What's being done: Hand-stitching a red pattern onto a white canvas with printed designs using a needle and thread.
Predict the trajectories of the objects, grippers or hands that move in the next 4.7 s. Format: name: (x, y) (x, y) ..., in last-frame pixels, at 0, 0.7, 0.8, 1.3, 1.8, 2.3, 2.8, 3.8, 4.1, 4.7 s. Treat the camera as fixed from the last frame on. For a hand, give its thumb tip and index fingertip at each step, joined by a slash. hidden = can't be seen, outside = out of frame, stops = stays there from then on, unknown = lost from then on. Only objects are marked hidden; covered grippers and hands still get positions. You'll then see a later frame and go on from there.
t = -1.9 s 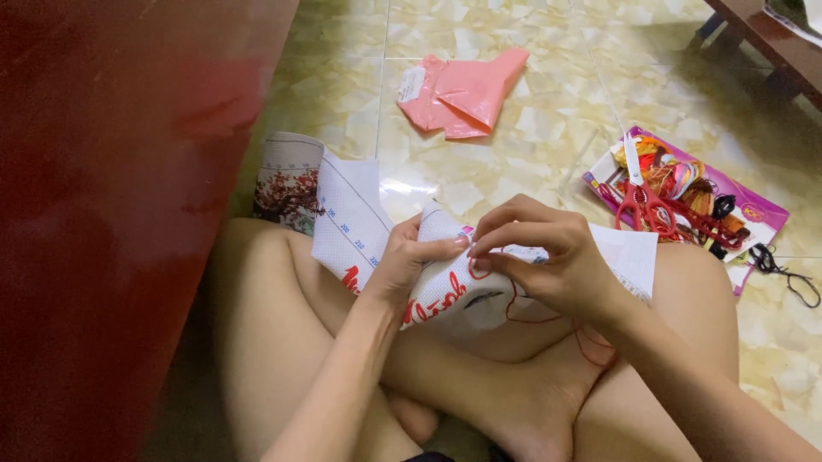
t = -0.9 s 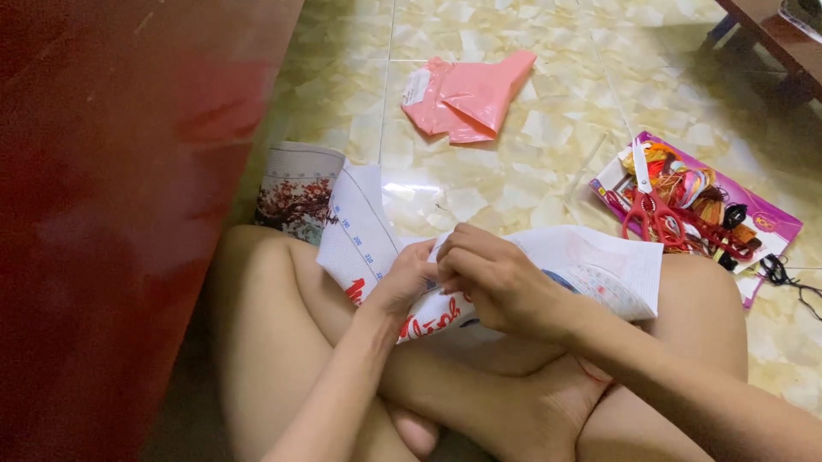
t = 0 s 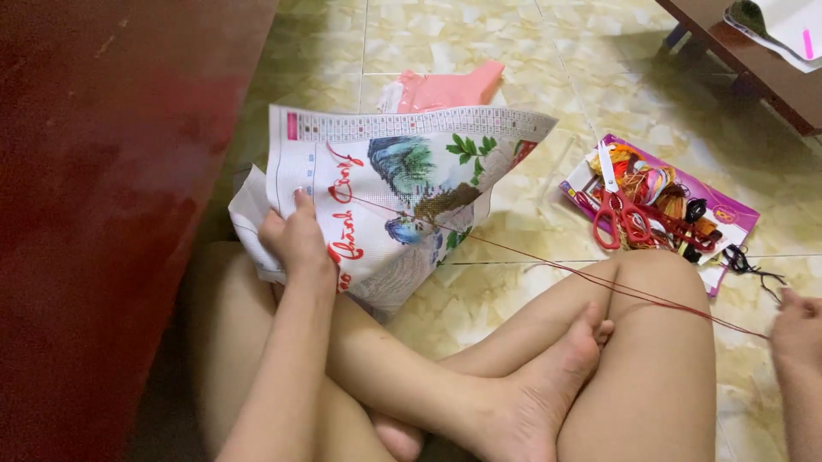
white printed cross-stitch canvas: (385, 205) (434, 266) (434, 265) (430, 259) stops
needle with red thread: (604, 282) (490, 274) (493, 274) (473, 260) (479, 243) (475, 228) (471, 244) stops
left hand: (297, 195)/(298, 190) (447, 297)/(424, 276) (437, 283)/(422, 279) (439, 229)/(445, 248) (492, 263)/(473, 261) (463, 231)/(452, 246) (465, 240)/(456, 255) stops
right hand: (790, 286)/(783, 302) (481, 252)/(489, 252) (487, 252)/(496, 252) (462, 281)/(472, 262) (476, 230)/(477, 223) (495, 217)/(486, 222) (483, 246)/(486, 247) (477, 249)/(479, 254) (481, 246)/(475, 255) (477, 251)/(485, 258)

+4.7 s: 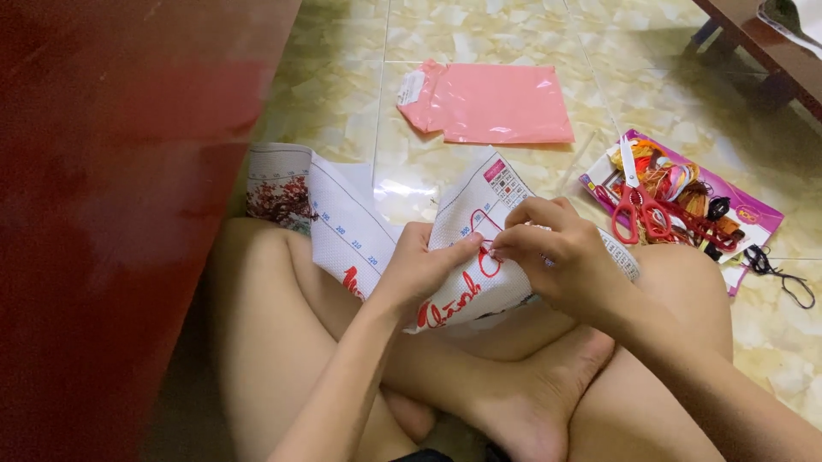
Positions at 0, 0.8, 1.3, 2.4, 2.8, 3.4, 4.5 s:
white printed cross-stitch canvas: (447, 250) (443, 259) (443, 262) (441, 259) (453, 250) (418, 218) (424, 231)
needle with red thread: (489, 244) (493, 257) (493, 259) (488, 246) (465, 267) (537, 256) (579, 205)
left hand: (486, 236)/(473, 248) (493, 268)/(474, 247) (487, 272)/(478, 257) (478, 254)/(466, 246) (475, 253)/(461, 247) (407, 224)/(401, 218) (404, 236)/(395, 232)
right hand: (494, 244)/(501, 252) (497, 263)/(495, 260) (496, 268)/(497, 263) (482, 264)/(483, 240) (446, 242)/(456, 253) (618, 230)/(617, 224) (738, 178)/(726, 181)

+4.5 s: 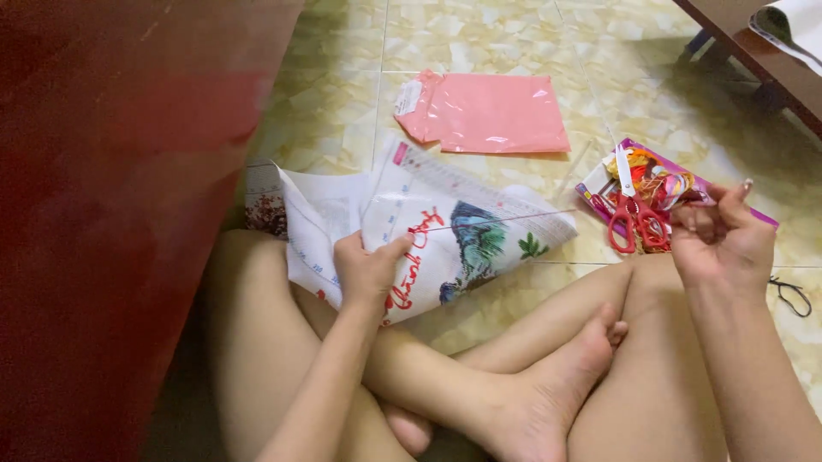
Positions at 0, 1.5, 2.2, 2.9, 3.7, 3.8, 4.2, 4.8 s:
white printed cross-stitch canvas: (424, 237) (430, 255) (426, 248) (422, 240) (437, 244) stops
needle with red thread: (578, 212) (454, 263) (480, 252) (511, 284) (479, 259) stops
left hand: (403, 242)/(395, 237) (437, 265)/(427, 257) (430, 262)/(422, 255) (421, 243)/(415, 246) (444, 240)/(440, 245) stops
right hand: (736, 185)/(725, 188) (460, 267)/(455, 260) (484, 238)/(489, 221) (507, 246)/(505, 247) (482, 241)/(476, 245) stops

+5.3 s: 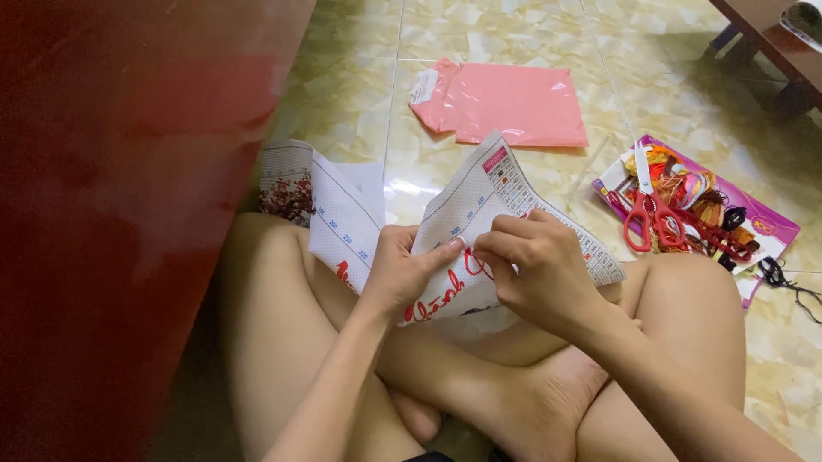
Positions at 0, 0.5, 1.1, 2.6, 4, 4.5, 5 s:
white printed cross-stitch canvas: (450, 241) (448, 239) (446, 249) (444, 257) (446, 260) (450, 262) (451, 273)
needle with red thread: (478, 254) (484, 256) (503, 266) (508, 273) (496, 257) (484, 261) (458, 282)
left hand: (461, 242)/(456, 244) (465, 237)/(459, 237) (476, 236)/(470, 237) (479, 242)/(472, 246) (468, 235)/(463, 244) (458, 238)/(459, 248) (449, 247)/(452, 259)
right hand: (478, 241)/(474, 254) (490, 251)/(488, 255) (498, 260)/(495, 248) (485, 266)/(488, 260) (500, 259)/(492, 246) (474, 261)/(469, 252) (450, 278)/(456, 273)

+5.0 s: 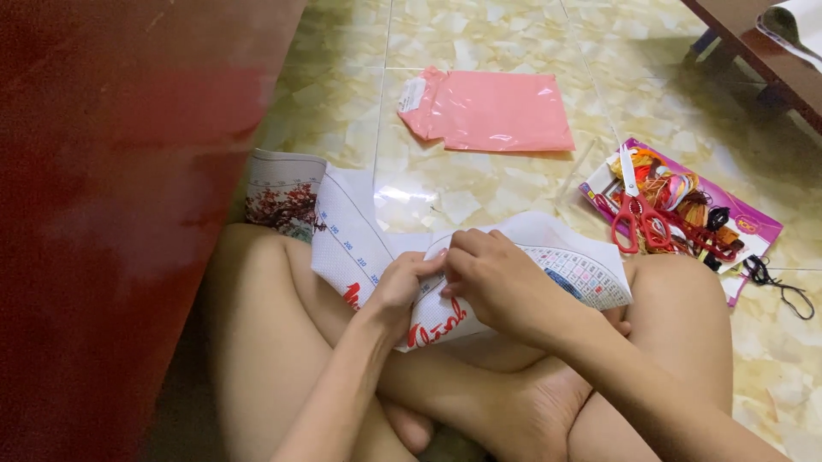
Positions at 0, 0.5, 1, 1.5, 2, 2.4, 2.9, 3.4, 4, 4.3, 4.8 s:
white printed cross-stitch canvas: (443, 276) (444, 270) (445, 269) (442, 264) (440, 266) (466, 279) (396, 234) (414, 231) (414, 233) (418, 235) (419, 237)
needle with red thread: (450, 285) (454, 279) (459, 273) hidden hidden hidden (528, 228) (484, 281) (460, 254) (465, 252) (532, 246)
left hand: (441, 250)/(444, 263) (442, 237)/(444, 240) (439, 241)/(446, 255) (437, 248)/(441, 256) (448, 257)/(439, 260) (472, 265)/(450, 262) (380, 219)/(358, 232) (405, 224)/(389, 231) (433, 224)/(415, 236) (427, 223)/(410, 237) (414, 233)/(402, 238)
right hand: (441, 281)/(448, 277) (420, 237)/(428, 235) (449, 269)/(458, 268) (440, 251)/(443, 274) (439, 253)/(438, 279) (421, 286)/(431, 305) (753, 170)/(756, 169) (516, 267)/(500, 258) (459, 249)/(472, 262) (495, 226)/(500, 234) (607, 221)/(608, 222)

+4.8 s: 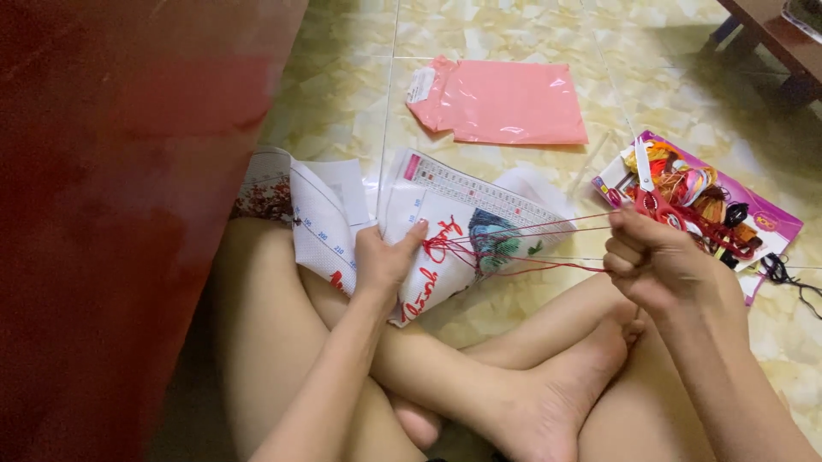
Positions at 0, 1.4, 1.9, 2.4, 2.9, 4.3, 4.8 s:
white printed cross-stitch canvas: (424, 234) (393, 219) (396, 224) (397, 214) (405, 220) (418, 236) (420, 237)
needle with red thread: (539, 244) (529, 262) (518, 293) (608, 292) (508, 275) (488, 323) (504, 322)
left hand: (418, 229)/(406, 234) (376, 214)/(366, 222) (386, 220)/(377, 236) (368, 214)/(358, 226) (388, 217)/(373, 229) (425, 229)/(411, 243) (428, 228)/(418, 242)
right hand: (619, 219)/(619, 220) (602, 239)/(588, 242) (605, 219)/(588, 225) (791, 261)/(769, 266) (519, 263)/(522, 249) (485, 286)/(478, 254) (512, 307)/(517, 293)

